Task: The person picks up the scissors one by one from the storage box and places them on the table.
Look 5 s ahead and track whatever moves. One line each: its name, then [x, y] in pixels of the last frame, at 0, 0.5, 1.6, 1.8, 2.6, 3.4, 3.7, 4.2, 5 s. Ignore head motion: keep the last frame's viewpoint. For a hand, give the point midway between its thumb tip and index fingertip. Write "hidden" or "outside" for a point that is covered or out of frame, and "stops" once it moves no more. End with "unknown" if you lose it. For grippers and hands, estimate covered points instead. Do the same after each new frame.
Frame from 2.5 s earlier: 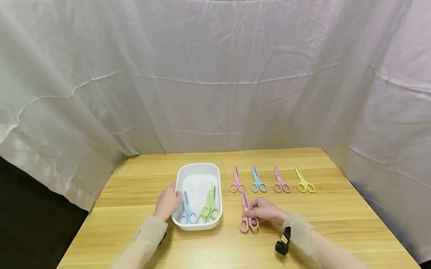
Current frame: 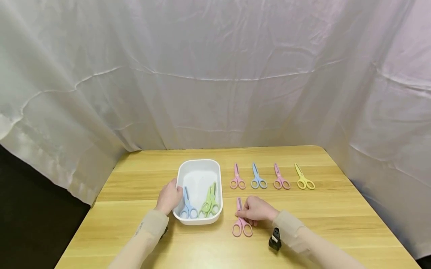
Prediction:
left hand: [180, 183] [180, 183] [180, 183] [180, 182] [180, 182] [178, 191] [177, 197] stops
right hand: [243, 218] [242, 219] [241, 208] [238, 202] [210, 182] [188, 178] [185, 181] [185, 196] [185, 204]

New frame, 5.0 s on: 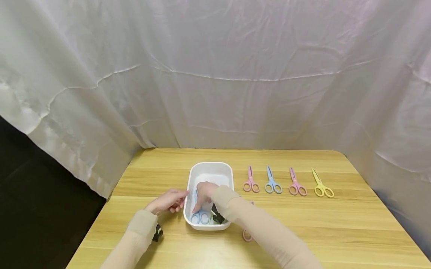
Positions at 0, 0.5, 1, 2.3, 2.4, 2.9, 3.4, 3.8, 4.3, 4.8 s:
blue scissors: [199, 211] [200, 209] [201, 202] [206, 195] [207, 194] [209, 193] [210, 190] [211, 188] [212, 181] [211, 183]
right hand: [198, 204] [199, 202] [200, 196] [206, 193] [207, 192] [208, 190] [211, 189] [210, 188] [209, 182] [208, 183]

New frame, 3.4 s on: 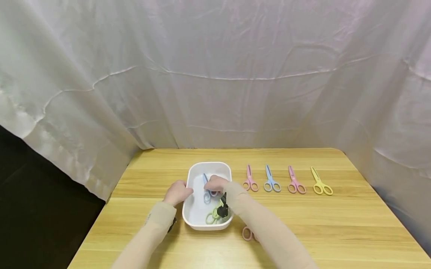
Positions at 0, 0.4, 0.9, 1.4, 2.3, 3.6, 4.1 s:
blue scissors: [209, 190] [209, 187] [210, 181] [209, 182] [217, 184] [239, 188] [246, 190]
right hand: [210, 189] [209, 188] [207, 182] [206, 183] [214, 184] [235, 187] [243, 189]

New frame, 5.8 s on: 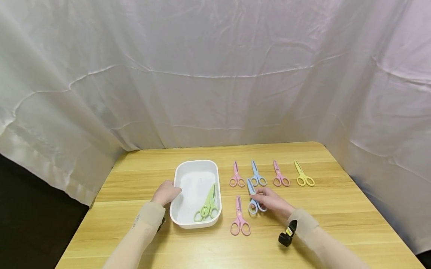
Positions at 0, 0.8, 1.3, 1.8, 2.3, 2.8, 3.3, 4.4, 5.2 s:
blue scissors: [254, 200] [259, 204] [263, 206] [264, 209] [266, 212] stops
right hand: [252, 199] [259, 203] [262, 204] [265, 206] stops

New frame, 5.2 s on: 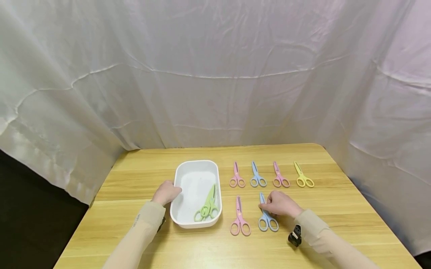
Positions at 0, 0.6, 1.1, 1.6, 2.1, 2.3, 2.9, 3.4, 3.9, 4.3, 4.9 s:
blue scissors: [266, 214] [259, 203] stops
green scissors: [207, 206] [207, 206] [207, 206] [207, 206] [207, 206] [207, 206] [207, 206] [204, 209] [204, 204] [200, 198] [196, 197]
right hand: [266, 208] [261, 200] [242, 192] [218, 191] [203, 201] [200, 201] [197, 206] [199, 210] [196, 205] [193, 200] [191, 195]

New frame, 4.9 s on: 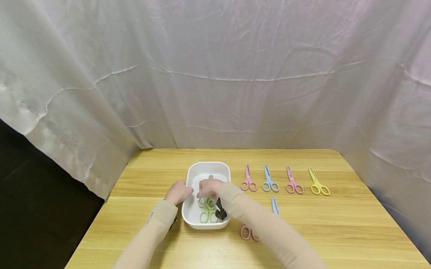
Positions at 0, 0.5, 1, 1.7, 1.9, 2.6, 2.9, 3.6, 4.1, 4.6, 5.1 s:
green scissors: [207, 198] [208, 198] [209, 199] [210, 201] [210, 200] [208, 195] [207, 192] [206, 186] [206, 183] [206, 180] [212, 179]
right hand: [202, 196] [209, 183] [209, 185] [211, 184] [212, 182] [214, 180] [208, 182] [203, 182] [202, 178] [203, 175] [208, 173]

